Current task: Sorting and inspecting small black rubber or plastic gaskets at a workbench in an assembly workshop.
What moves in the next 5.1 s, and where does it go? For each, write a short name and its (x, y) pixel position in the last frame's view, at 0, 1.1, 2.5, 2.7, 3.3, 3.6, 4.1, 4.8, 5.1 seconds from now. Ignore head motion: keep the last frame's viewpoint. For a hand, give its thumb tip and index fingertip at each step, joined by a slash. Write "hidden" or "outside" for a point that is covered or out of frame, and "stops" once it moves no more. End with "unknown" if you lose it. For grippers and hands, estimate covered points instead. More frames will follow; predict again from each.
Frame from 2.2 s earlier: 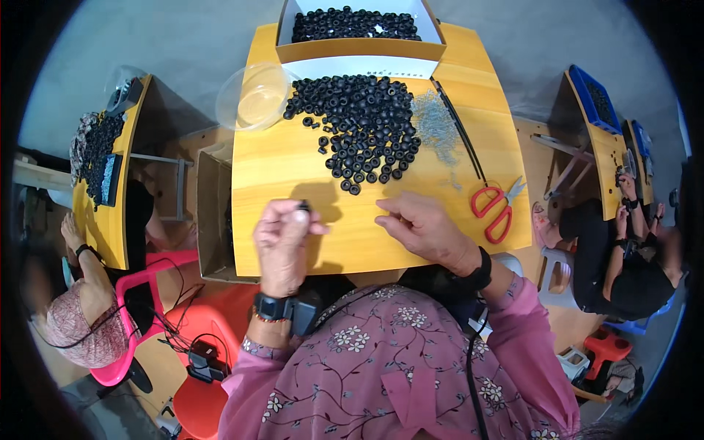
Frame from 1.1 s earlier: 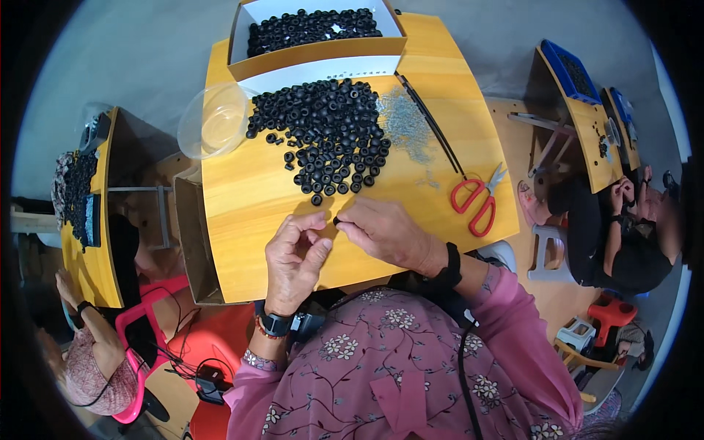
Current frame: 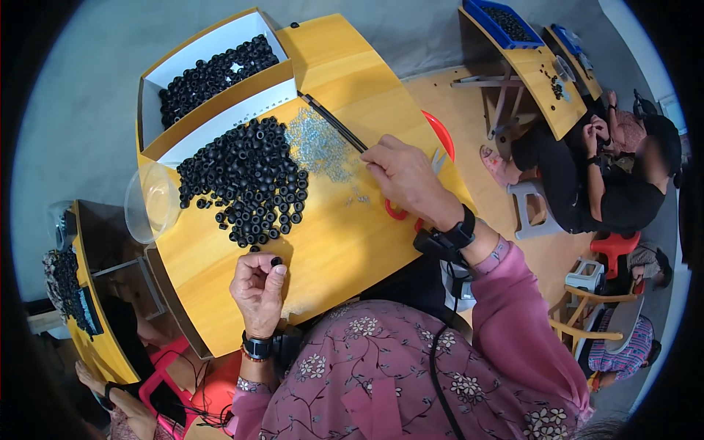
black round plastic cap: (276, 262) (277, 259) (273, 257) (273, 255) (268, 258) (244, 273) (245, 270) (263, 268) (273, 265)
tiny metal spring: hidden hidden hidden (276, 252) (271, 255) (246, 270) (248, 267) (265, 265) (275, 262)
left hand: (282, 266)/(272, 263) (283, 261)/(277, 256) (280, 260)/(272, 252) (279, 259)/(271, 251) (277, 260)/(267, 257) (253, 274)/(241, 270) (255, 270)/(243, 267) (270, 270)/(260, 264) (280, 266)/(270, 261)
right hand: (373, 167)/(369, 160) (296, 256)/(294, 250) (280, 252)/(280, 244) (278, 248)/(282, 242) (276, 256)/(272, 249) (247, 220)/(242, 221) (245, 221)/(243, 218) (299, 246)/(298, 247) (283, 247)/(284, 249)

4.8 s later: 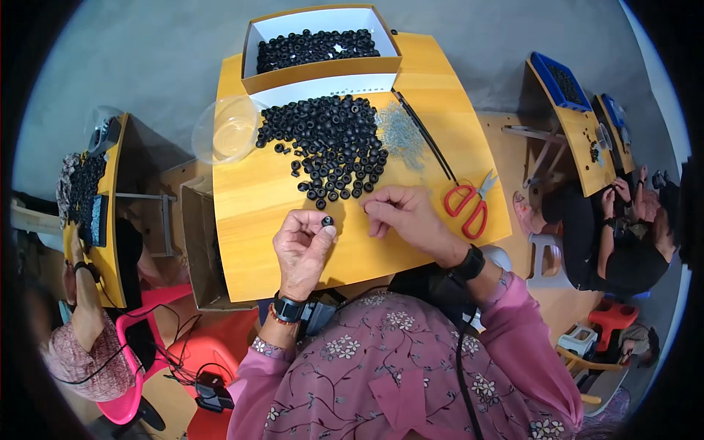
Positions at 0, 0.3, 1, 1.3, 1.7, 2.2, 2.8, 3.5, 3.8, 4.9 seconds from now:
black round plastic cap: (327, 221) (337, 222) (334, 221) (336, 220) (336, 221) (336, 221) (339, 223) (339, 223) (339, 224) (343, 226)
left hand: (331, 226)/(323, 218) (340, 226)/(333, 219) (337, 225)/(331, 217) (338, 226)/(333, 217) (340, 226)/(334, 217) (340, 227)/(336, 216) (341, 229)/(338, 221) stops
right hand: (369, 211)/(365, 213) (353, 207)/(350, 211) (351, 218)/(344, 211) (354, 215)/(346, 208) (348, 215)/(342, 211) (351, 218)/(342, 212) (355, 224)/(351, 224) (350, 226)/(338, 218) (350, 227)/(343, 222) (342, 238)/(342, 219)

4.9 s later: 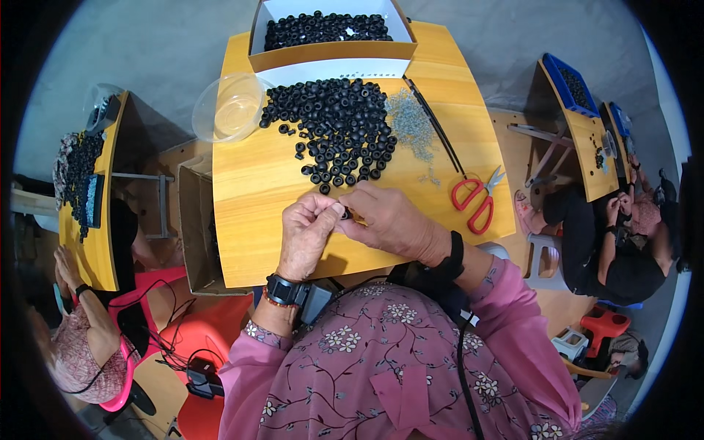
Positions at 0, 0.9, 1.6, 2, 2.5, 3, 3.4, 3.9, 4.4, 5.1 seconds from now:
black round plastic cap: (345, 213) (347, 211) (344, 208) (345, 208) (341, 208) (340, 206) (337, 210) (338, 211) (333, 209) (331, 207)
right hand: (344, 225)/(345, 206) (348, 225)/(354, 208) (355, 209)/(348, 200) (355, 205)/(350, 202) (349, 208)/(347, 205) (344, 222)/(341, 201) (336, 222)/(341, 208) stops

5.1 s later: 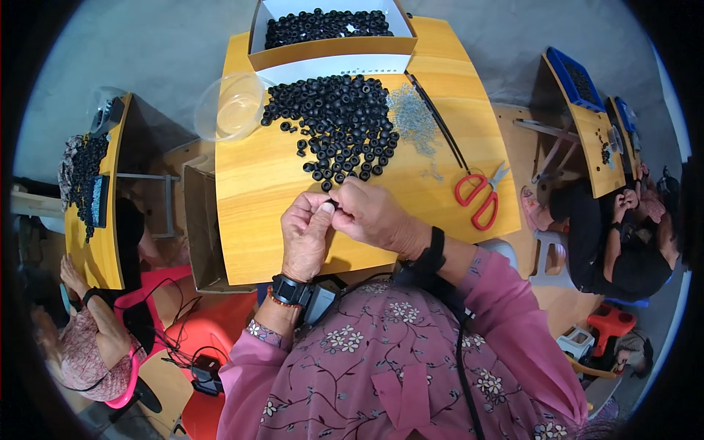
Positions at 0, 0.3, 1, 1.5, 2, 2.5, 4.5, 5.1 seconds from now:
right hand: (335, 216)/(341, 201) (334, 217)/(337, 201) (343, 202)/(338, 202) (349, 195)/(342, 189) (346, 193)/(342, 191) (343, 200)/(336, 196) (338, 216)/(336, 199) (339, 223)/(350, 208)

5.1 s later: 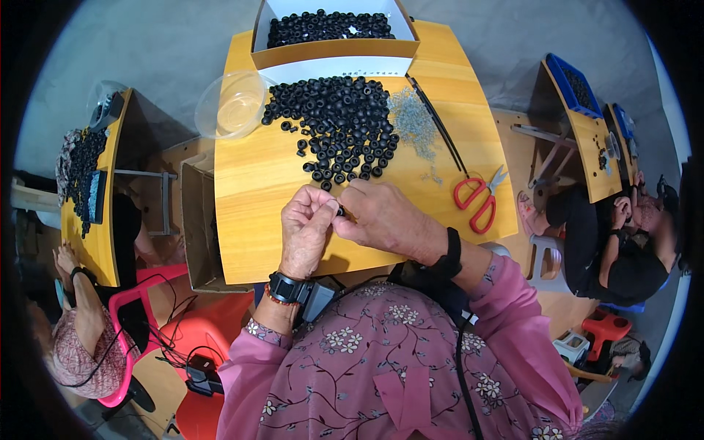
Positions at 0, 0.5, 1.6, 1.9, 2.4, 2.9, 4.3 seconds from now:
black round plastic cap: (340, 211) (345, 218) (346, 203) (346, 203) (336, 198) (234, 209) hidden
left hand: (333, 202)/(331, 201) (337, 206)/(333, 200) (338, 201)/(343, 211) (339, 201)/(344, 211) (327, 193)/(335, 199) (226, 219)/(235, 213) (325, 188)/(327, 181)
right hand: (340, 223)/(351, 209) (345, 230)/(353, 215) (344, 219)/(355, 205) (347, 222)/(356, 205) (339, 214)/(345, 191) (378, 231)/(379, 224) (376, 236)/(376, 229)

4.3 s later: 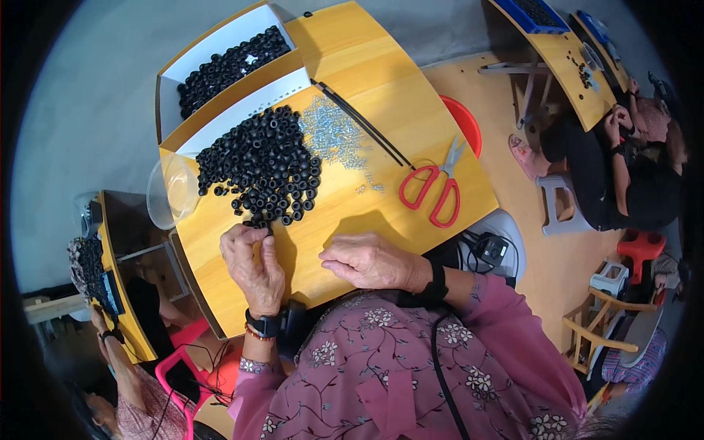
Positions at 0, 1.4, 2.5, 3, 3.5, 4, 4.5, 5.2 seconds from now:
black round plastic cap: (268, 231) hidden (282, 243) (279, 245) (270, 247) (262, 249) (253, 245) (249, 246)
tiny metal spring: hidden hidden hidden (272, 247) (267, 247) (262, 247) (253, 244) (249, 245)
left hand: (267, 237)/(264, 232) (297, 253)/(298, 248) (276, 245)/(281, 237) (270, 244)/(275, 243) (275, 246)/(280, 240) (263, 252)/(262, 247) (254, 248)/(252, 242) (248, 248)/(245, 240)
right hand: (329, 266)/(327, 259) (361, 181)/(363, 173) (290, 243)/(282, 240) (284, 249)/(273, 239) (289, 251)/(282, 247) (272, 219)/(266, 216) (268, 216)/(270, 213) (262, 219)/(266, 214)

